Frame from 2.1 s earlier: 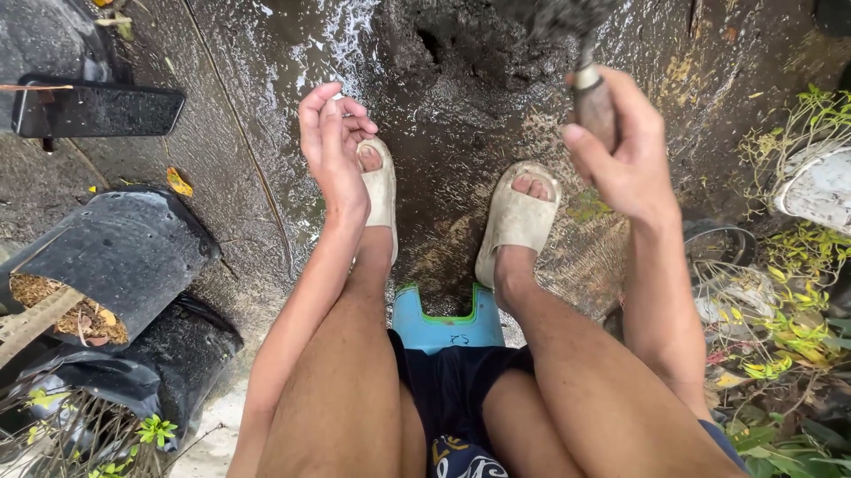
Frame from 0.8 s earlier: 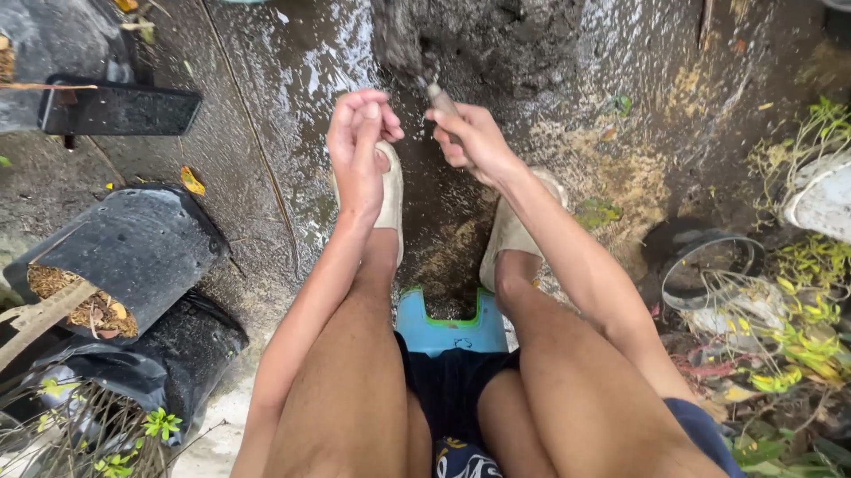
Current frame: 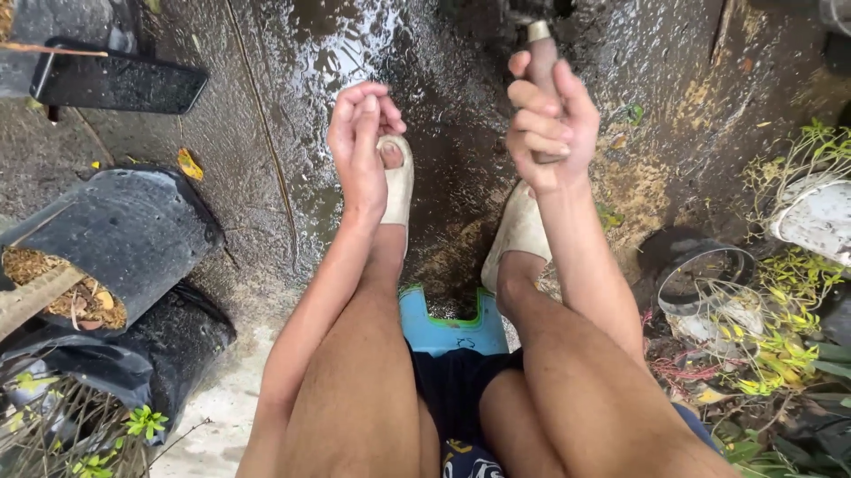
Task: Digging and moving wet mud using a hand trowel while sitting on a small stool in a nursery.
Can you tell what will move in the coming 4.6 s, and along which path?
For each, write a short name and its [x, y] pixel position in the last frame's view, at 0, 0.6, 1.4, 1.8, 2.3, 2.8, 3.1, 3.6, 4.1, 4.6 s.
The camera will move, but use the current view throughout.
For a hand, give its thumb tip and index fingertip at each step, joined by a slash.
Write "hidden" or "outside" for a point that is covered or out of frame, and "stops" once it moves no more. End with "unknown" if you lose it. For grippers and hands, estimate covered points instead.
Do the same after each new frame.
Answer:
hand trowel with wooden handle: [539, 37] [680, 78] [683, 69] [700, 47] [711, 66] [677, 55] [659, 49] [633, 46] [574, 158] [576, 98]
left hand: [375, 101]/[386, 91] [394, 98]/[405, 93] [412, 97]/[422, 91] [413, 96]/[423, 90] [419, 98]/[429, 94] [419, 98]/[428, 91] [417, 95]/[426, 91] [421, 92]/[431, 88] stops
right hand: [559, 69]/[529, 61] [674, 147]/[638, 135] [695, 106]/[672, 136] [683, 1]/[682, 55] [724, 57]/[701, 77] [671, 29]/[666, 88] [672, 51]/[669, 94] [649, 59]/[626, 90] [594, 195]/[586, 202] [589, 133]/[572, 145]

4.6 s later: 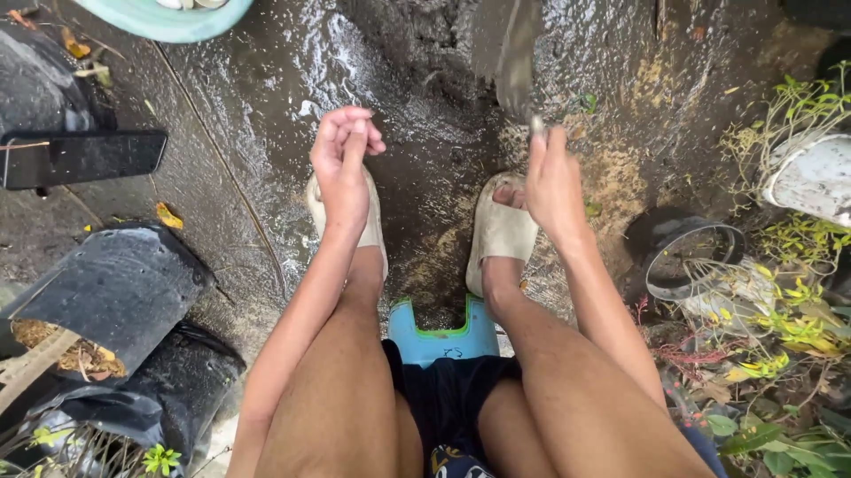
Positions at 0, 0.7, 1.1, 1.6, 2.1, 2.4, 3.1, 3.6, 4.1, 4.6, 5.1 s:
hand trowel with wooden handle: [524, 104] [520, 122] [540, 101] [524, 161] [520, 156] [496, 185] [481, 139] [449, 156] [433, 147] [642, 171] [613, 138]
left hand: [363, 122]/[368, 115] [355, 125]/[362, 119] [352, 126]/[359, 120] [353, 130]/[360, 123] [353, 128]/[359, 122] [346, 134]/[350, 127] [347, 138]/[354, 131] [343, 137]/[350, 130] [339, 135]/[346, 129] [342, 130]/[350, 121] [353, 128]/[359, 119]
right hand: [542, 137]/[529, 150] [541, 154]/[558, 145] [551, 134]/[571, 125] [532, 171]/[544, 173] [525, 168]/[536, 164] [510, 207]/[507, 198] [494, 179]/[498, 179] [467, 185]/[471, 175] [441, 185]/[450, 162] [609, 202]/[607, 201] [580, 176]/[598, 164]

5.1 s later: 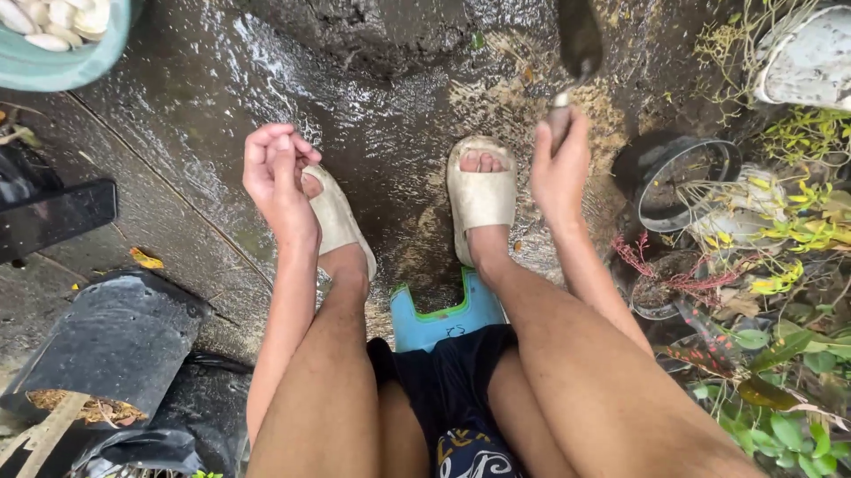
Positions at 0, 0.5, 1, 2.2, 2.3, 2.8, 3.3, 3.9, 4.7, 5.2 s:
hand trowel with wooden handle: [569, 77] [538, 53] [529, 27] [527, 74] [519, 95] [461, 134] [454, 91] [461, 161] [453, 147] [457, 123]
left hand: [282, 139]/[286, 127] [288, 136]/[294, 131] [289, 136]/[295, 130] [296, 135]/[304, 125] [296, 137]/[304, 125] [298, 141]/[308, 131] [404, 230]/[407, 239] [306, 192]/[317, 180] [288, 217]/[298, 205] [289, 217]/[301, 208]
right hand: [542, 127]/[560, 109] [523, 98]/[521, 85] [517, 68]/[519, 53] [516, 120]/[520, 108] [514, 138]/[513, 128] [488, 173]/[487, 150] [478, 141]/[484, 114] [482, 172]/[479, 159] [466, 166]/[472, 152] [468, 136]/[482, 140]

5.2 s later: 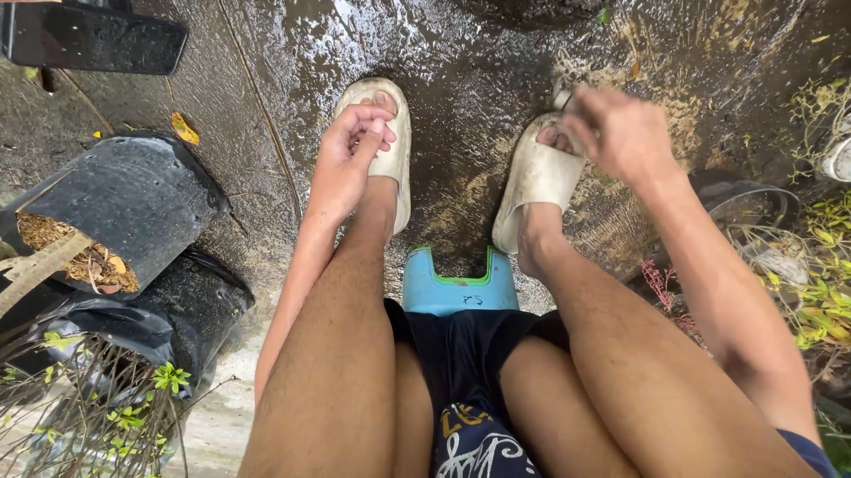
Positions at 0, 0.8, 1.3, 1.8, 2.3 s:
hand trowel with wooden handle: [560, 93] [564, 70] outside outside outside
left hand: [381, 123]/[392, 119] [384, 123]/[397, 119] [388, 123]/[400, 117] [401, 117]/[412, 114] outside
right hand: [567, 108]/[579, 117] [571, 112]/[575, 92] [721, 43]/outside unknown

